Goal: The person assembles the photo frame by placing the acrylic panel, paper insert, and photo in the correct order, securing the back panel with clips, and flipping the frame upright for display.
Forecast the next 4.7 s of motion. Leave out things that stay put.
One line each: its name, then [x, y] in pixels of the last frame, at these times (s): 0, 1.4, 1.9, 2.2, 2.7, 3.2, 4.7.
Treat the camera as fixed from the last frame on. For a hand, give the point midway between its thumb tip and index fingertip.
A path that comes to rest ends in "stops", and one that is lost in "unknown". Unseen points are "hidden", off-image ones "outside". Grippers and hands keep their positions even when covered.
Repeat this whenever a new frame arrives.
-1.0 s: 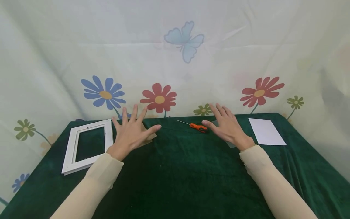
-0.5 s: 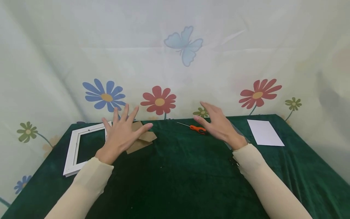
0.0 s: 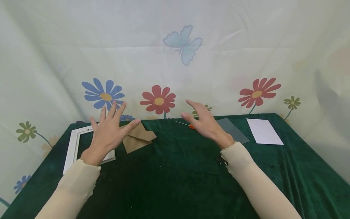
left hand: [129, 111] [95, 110] [86, 112] [81, 113] [76, 115] [71, 119] [71, 137]
right hand: [181, 108] [144, 111] [128, 112] [119, 113] [112, 116] [105, 128] [106, 145]

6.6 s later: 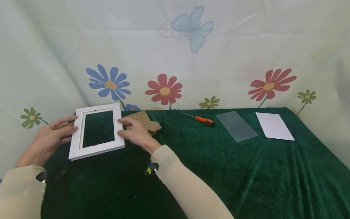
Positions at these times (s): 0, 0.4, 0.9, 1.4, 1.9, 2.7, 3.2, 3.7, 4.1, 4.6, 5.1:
white photo frame: [98, 130] [100, 126] [104, 122] [112, 116] [124, 113] [148, 117] [162, 119] [173, 122] [179, 126] [185, 131] [186, 138]
left hand: [78, 121] [80, 119] [84, 115] [88, 108] [101, 102] [124, 105] [138, 108] [149, 111] [155, 114] [161, 119] [164, 126]
right hand: [116, 126] [118, 122] [122, 116] [130, 110] [142, 108] [165, 111] [178, 112] [187, 115] [193, 116] [197, 118] [197, 126]

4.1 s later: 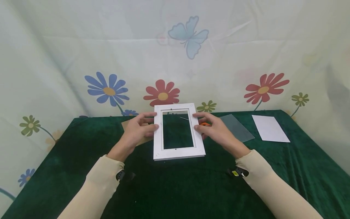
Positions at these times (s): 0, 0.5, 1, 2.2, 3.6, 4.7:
white photo frame: [178, 130] [183, 135] [185, 142] [187, 150] stops
left hand: [154, 119] [160, 124] [163, 130] [166, 138] stops
right hand: [190, 121] [195, 123] [195, 130] [197, 137] [197, 139] [200, 133]

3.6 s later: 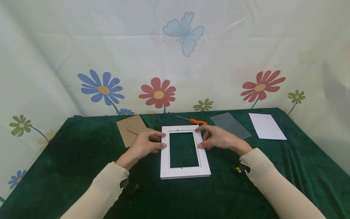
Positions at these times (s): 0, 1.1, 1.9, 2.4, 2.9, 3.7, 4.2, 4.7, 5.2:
right hand: [193, 137] [197, 132] [211, 118] [221, 115] [228, 116] [230, 121] [228, 124] [230, 125] [232, 121]

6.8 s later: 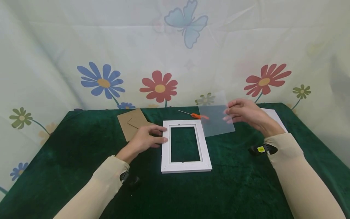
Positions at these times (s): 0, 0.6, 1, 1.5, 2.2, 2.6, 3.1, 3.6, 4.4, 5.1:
clear acrylic panel: [215, 114] [205, 116] [198, 118] [192, 120] [183, 128] [183, 133] [182, 136] [183, 139] [184, 141] [185, 142]
right hand: [221, 108] [212, 113] [206, 115] [200, 118] [193, 126] [191, 129] [192, 132] [192, 135] [190, 126] [191, 124]

